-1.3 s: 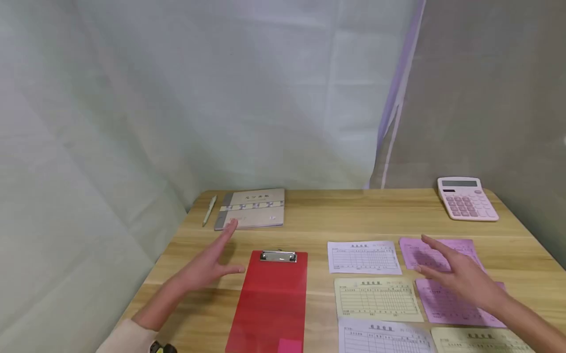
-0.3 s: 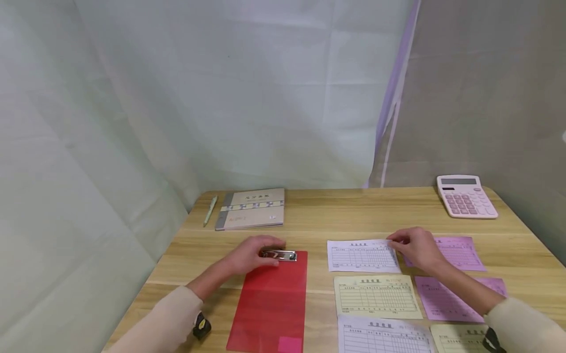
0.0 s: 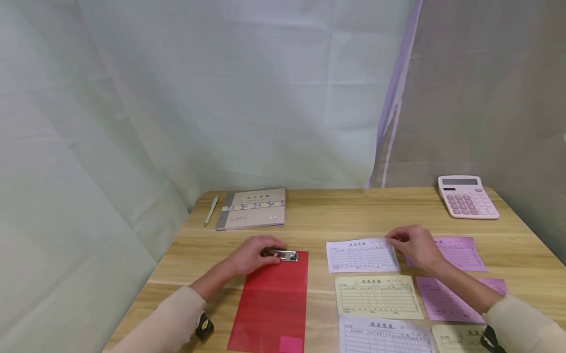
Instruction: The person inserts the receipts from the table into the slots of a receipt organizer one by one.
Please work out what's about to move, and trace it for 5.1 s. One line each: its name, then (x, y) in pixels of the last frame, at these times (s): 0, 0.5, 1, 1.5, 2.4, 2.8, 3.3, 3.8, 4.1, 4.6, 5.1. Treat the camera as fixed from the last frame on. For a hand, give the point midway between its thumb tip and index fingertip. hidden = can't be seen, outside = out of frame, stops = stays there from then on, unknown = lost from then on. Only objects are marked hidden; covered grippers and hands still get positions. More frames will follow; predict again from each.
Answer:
white paper receipt: (363, 256) (361, 251) (355, 244) (328, 253) (298, 278) (296, 277) (282, 271) (281, 272) (282, 276) (279, 271) (278, 271)
right hand: (378, 242) (375, 233) (370, 225) (344, 233) (310, 256) (307, 255) (296, 257) stops

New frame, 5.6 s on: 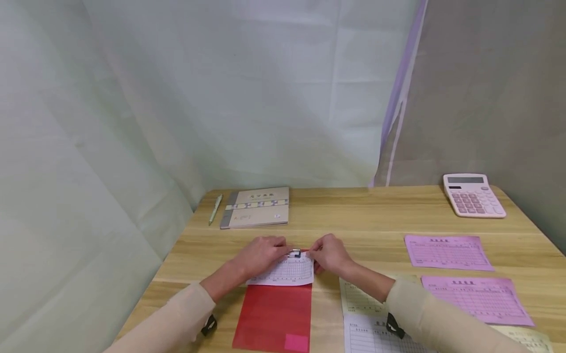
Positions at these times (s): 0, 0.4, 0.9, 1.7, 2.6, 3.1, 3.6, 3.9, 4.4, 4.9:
right hand: (298, 257) (297, 257) (297, 258) (298, 258) (298, 258) (298, 258) (298, 258) (300, 257) (326, 229) (368, 238)

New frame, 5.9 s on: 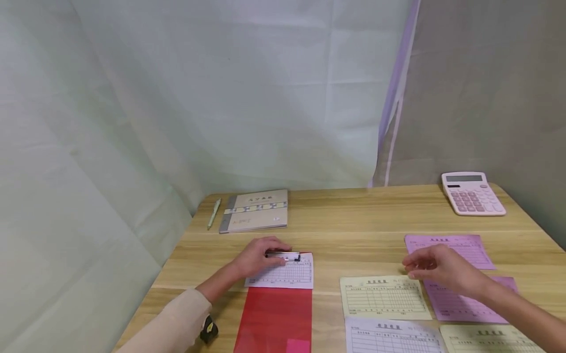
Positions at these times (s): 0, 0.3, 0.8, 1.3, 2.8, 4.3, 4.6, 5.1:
yellow paper receipt: (385, 297) (384, 297) (375, 283) (354, 274) (349, 260) (299, 281) (299, 282) (284, 281)
right hand: (398, 272) (399, 279) (393, 268) (370, 258) (366, 244) (312, 261) (310, 260) (299, 262)

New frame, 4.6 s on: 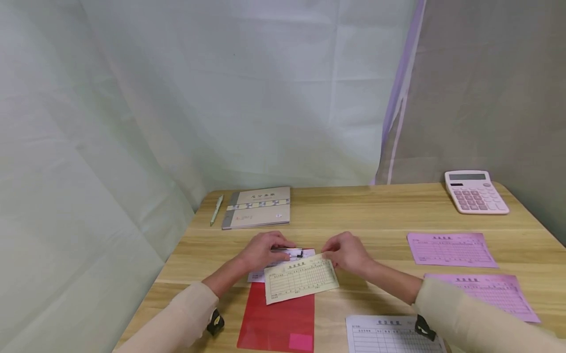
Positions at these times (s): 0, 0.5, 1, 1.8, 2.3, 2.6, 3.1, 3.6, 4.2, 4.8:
yellow paper receipt: (302, 278) (287, 277) (287, 277) (285, 268) stops
right hand: (313, 257) (302, 259) (301, 257) (301, 255) (301, 255) (301, 256) (301, 256) (300, 249) (302, 257) (308, 244)

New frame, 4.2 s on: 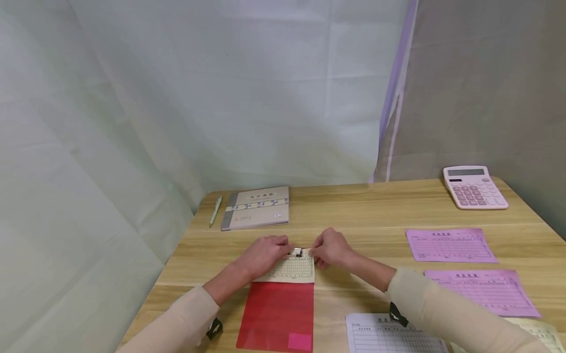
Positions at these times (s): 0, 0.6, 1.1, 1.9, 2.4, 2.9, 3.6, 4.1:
white paper receipt: (393, 335) (393, 335) (393, 335) (393, 335) (396, 337) (388, 320) (359, 282) (359, 282)
right hand: (301, 256) (307, 244) (338, 230) (395, 301) (404, 319) (395, 297) (363, 259) (374, 269)

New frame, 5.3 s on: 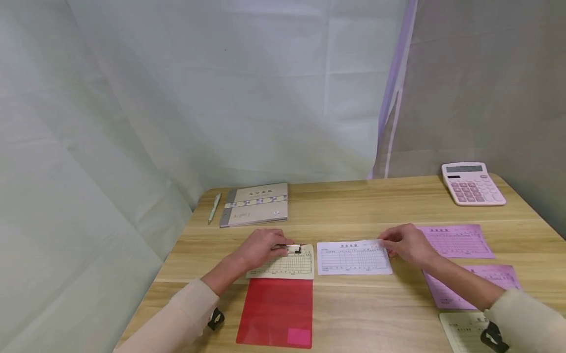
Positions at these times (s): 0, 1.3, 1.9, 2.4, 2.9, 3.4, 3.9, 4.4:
white paper receipt: (354, 257) (310, 273) (286, 273) (284, 274) (284, 271) (283, 265) stops
right hand: (371, 245) (321, 250) (300, 252) stops

